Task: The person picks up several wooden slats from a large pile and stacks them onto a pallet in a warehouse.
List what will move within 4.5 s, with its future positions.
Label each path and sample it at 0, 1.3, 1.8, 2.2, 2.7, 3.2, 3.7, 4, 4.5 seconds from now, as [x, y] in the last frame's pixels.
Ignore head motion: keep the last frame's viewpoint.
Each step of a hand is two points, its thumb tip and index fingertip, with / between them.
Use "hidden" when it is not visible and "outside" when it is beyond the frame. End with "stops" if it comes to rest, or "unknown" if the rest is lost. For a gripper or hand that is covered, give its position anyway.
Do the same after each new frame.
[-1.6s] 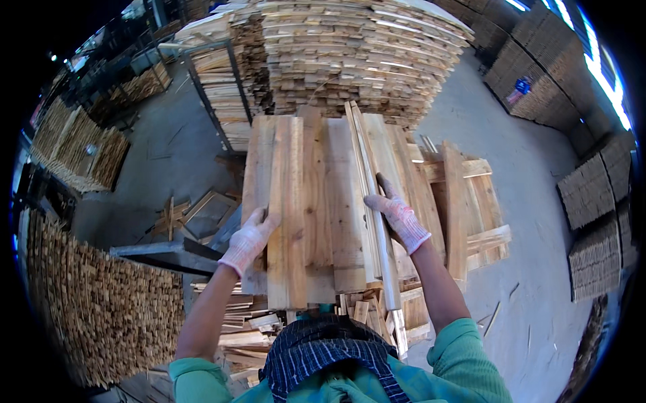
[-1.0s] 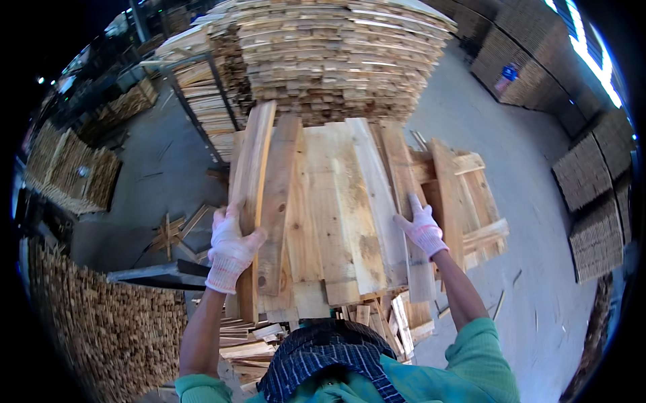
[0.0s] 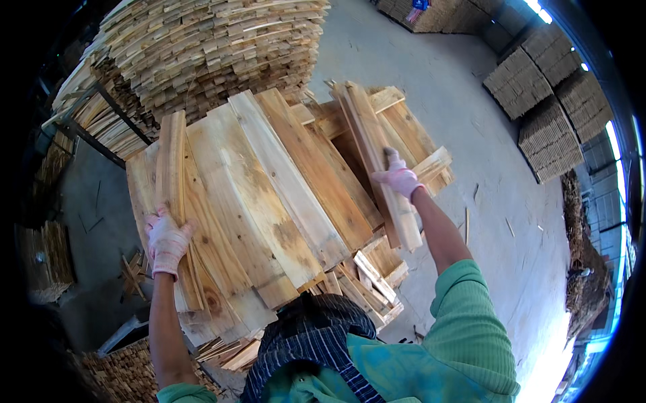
small bundle of tan wooden slats: [174, 207] [117, 319] [169, 384] [211, 370] [243, 366] [250, 358] [268, 347] [282, 338] [263, 312]
pale wooden slats with grey end: [382, 163] [208, 149] [198, 146] [200, 137] stops
pinkish-tan wooden slats: [363, 166] [363, 166] [363, 166] [363, 166] [379, 159] [385, 166] [244, 200] [244, 262] [244, 240]
left hand: [186, 230]/[157, 208] [160, 365]/[129, 335] [188, 391]/[178, 372] [208, 382]/[213, 364] [218, 365]/[228, 352] [235, 365]/[243, 348] [254, 353]/[273, 330] [282, 339]/[293, 323] [282, 305]/[290, 293]
right hand: [370, 175]/[382, 148] [235, 153]/[209, 137] [226, 147]/[196, 140] [230, 138]/[212, 115] [372, 159]/[382, 135] [381, 174]/[392, 147] [328, 221]/[291, 187] [302, 252]/[265, 238] [305, 242]/[267, 226]

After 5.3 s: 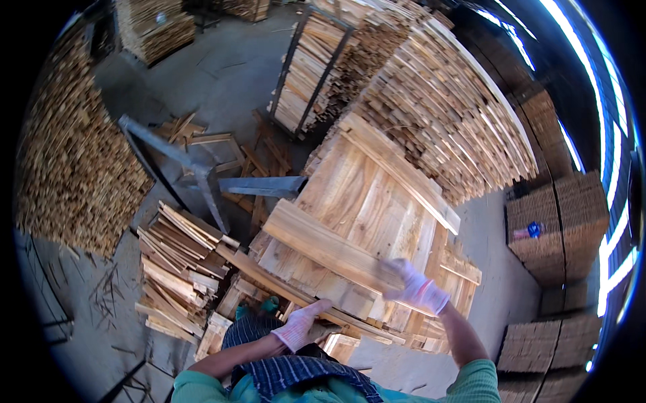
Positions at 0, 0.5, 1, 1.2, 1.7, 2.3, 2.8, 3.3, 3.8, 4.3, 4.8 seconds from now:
small bundle of tan wooden slats: [303, 297] [195, 263] [331, 180] [327, 190] [324, 182] [347, 192] stops
pinkish-tan wooden slats: [348, 257] [365, 277] stops
whitish wooden slat: hidden hidden hidden hidden hidden [331, 362] [331, 362] [333, 361] [315, 351] [315, 351] [289, 345]
large bundle of wooden slats: hidden hidden hidden hidden hidden [290, 349] [290, 349] [290, 349] [269, 334] [280, 340] [279, 339]
left hand: [326, 308]/[329, 303] [204, 260]/[209, 244] [363, 173]/[332, 133] [349, 188]/[339, 145] [342, 179]/[332, 143] [368, 304]/[388, 283] [284, 359]/[281, 358] [264, 325]/[263, 328] [248, 332]/[253, 326] [245, 334]/[246, 328] [249, 332]/[247, 327]
right hand: [387, 287]/[387, 253] [426, 215]/[434, 185] [427, 209]/[431, 180] [426, 214]/[437, 187] [427, 263]/[425, 254] [402, 367]/[416, 363] [286, 384]/[286, 384] [313, 364]/[316, 365] [318, 354]/[309, 356] [306, 354]/[306, 360] [301, 350]/[295, 355]

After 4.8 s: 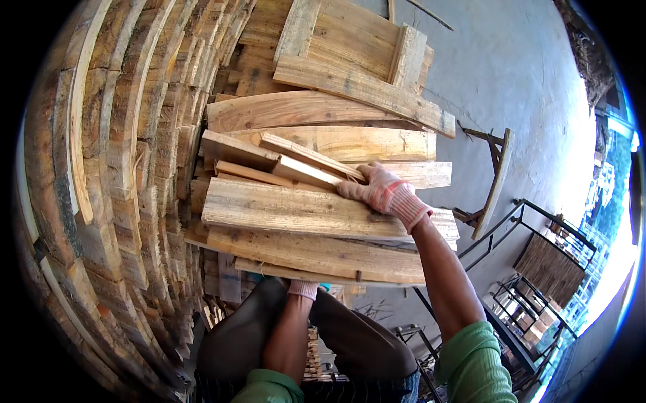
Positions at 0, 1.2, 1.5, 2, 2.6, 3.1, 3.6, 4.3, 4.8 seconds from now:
large bundle of wooden slats: [318, 220] [333, 337] [457, 365] hidden hidden hidden hidden hidden hidden
left hand: [323, 249]/[317, 241] [322, 356]/[339, 343] [376, 400]/[399, 383] unknown
right hand: [337, 187]/[358, 177] [431, 316]/[413, 305] [509, 383]/[502, 360] unknown

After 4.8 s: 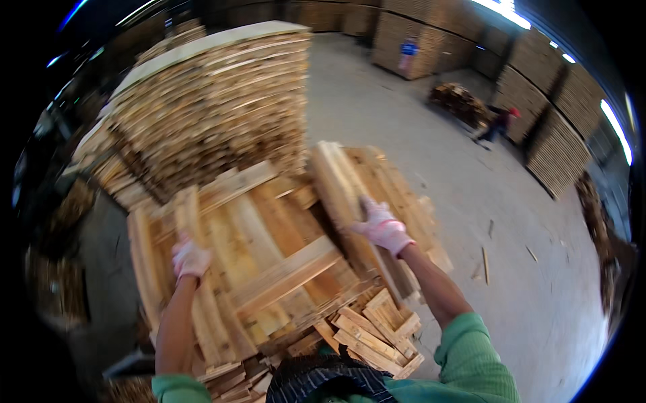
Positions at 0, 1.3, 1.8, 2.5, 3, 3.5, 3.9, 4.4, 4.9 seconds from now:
few light wooden slats: [205, 277] [186, 274] stops
yellowish wooden slat: hidden [333, 210] [334, 211] [264, 242] [196, 258] [215, 265] stops
bunch of dark-striped wooden slats: hidden hidden hidden [356, 220] [356, 220] [356, 220] [367, 209] [366, 211] [360, 221]
left hand: [208, 251]/[181, 234] [146, 278]/[135, 270] [144, 275]/[131, 272] [138, 267]/[130, 263] [147, 274]/[135, 264] [141, 269]/[127, 255] [362, 199]/[336, 195] [373, 200]/[348, 197] [368, 199]/[362, 197]
right hand: [350, 228]/[366, 197] [310, 204]/[329, 182] [342, 229]/[339, 215] [264, 271]/[265, 246] [198, 268]/[202, 251] [367, 221]/[388, 204] [368, 230]/[394, 203] [367, 232]/[383, 216] [376, 218]/[380, 216]

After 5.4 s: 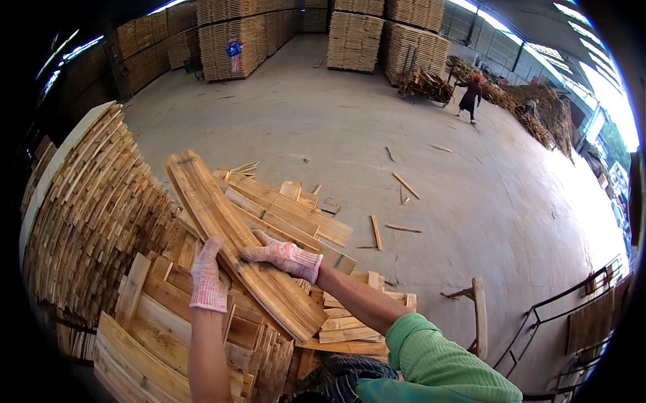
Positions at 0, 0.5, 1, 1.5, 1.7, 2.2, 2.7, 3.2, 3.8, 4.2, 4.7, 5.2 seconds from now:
bunch of dark-striped wooden slats: [240, 247] [164, 345] [173, 401] [171, 398] [167, 395] [194, 299] [187, 325] [181, 333] [181, 333] [181, 333] [181, 333] hidden
brown dark-striped wooden slat: hidden hidden [177, 314] [170, 340] [169, 354] [167, 353] [167, 353] [167, 353] [167, 353] [167, 353] [167, 353] hidden
reddish-brown wooden slat: hidden [225, 256] [225, 256] [225, 256] [225, 256] [225, 256] [225, 256] [234, 251] [184, 306] [190, 308] stops
pair of yellowish wooden slats: hidden hidden hidden hidden hidden hidden hidden [240, 231] [240, 231] [240, 231] [248, 228] [210, 265]
left hand: [213, 238]/[212, 231] [142, 335]/[139, 339] [152, 396]/outside [150, 395]/outside [145, 387]/[147, 395] [132, 384]/[127, 380] outside outside outside outside [154, 381]/[126, 371] [196, 268]/[193, 266]
right hand: [239, 254]/[243, 240] [175, 332]/[169, 310] [192, 328]/[176, 296] [172, 350]/[160, 322] [166, 361]/[153, 335] [167, 296]/[172, 273] [159, 336]/[150, 305] [229, 253]/[222, 226] [165, 298]/[162, 279] [185, 278]/[182, 257] [256, 249]/[249, 222] [218, 281]/[218, 249]

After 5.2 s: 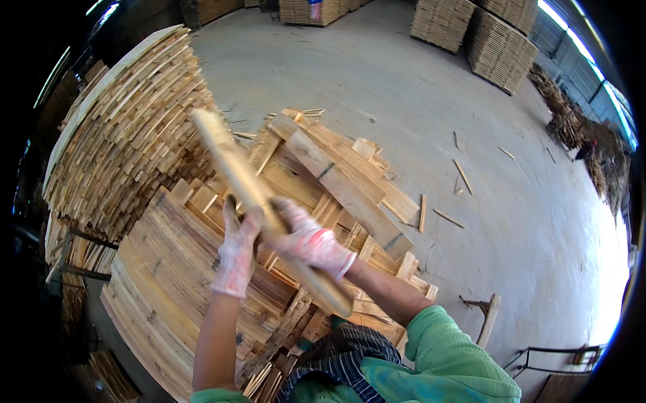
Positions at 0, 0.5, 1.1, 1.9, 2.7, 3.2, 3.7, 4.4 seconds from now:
pair of yellowish wooden slats: [264, 214] [154, 286] [159, 310] outside [243, 392] [243, 396] [246, 398] outside
greyish slats with dark band: [345, 186] [341, 176] [321, 150] [151, 293] [153, 300] [102, 235] [112, 256] [121, 277]
left hand: [247, 213]/[242, 205] [156, 275]/[137, 259] [171, 314]/[141, 295] outside [252, 385]/[262, 370] [256, 377]/[262, 365] [261, 374]/[272, 365] [250, 395]/[255, 382]
right hand: [267, 232]/[276, 194] [354, 213]/[354, 189] [331, 180]/[327, 156] [192, 276]/[165, 276] [171, 304]/[147, 288] [116, 241]/[99, 231] [124, 262]/[109, 251] [138, 276]/[118, 268]

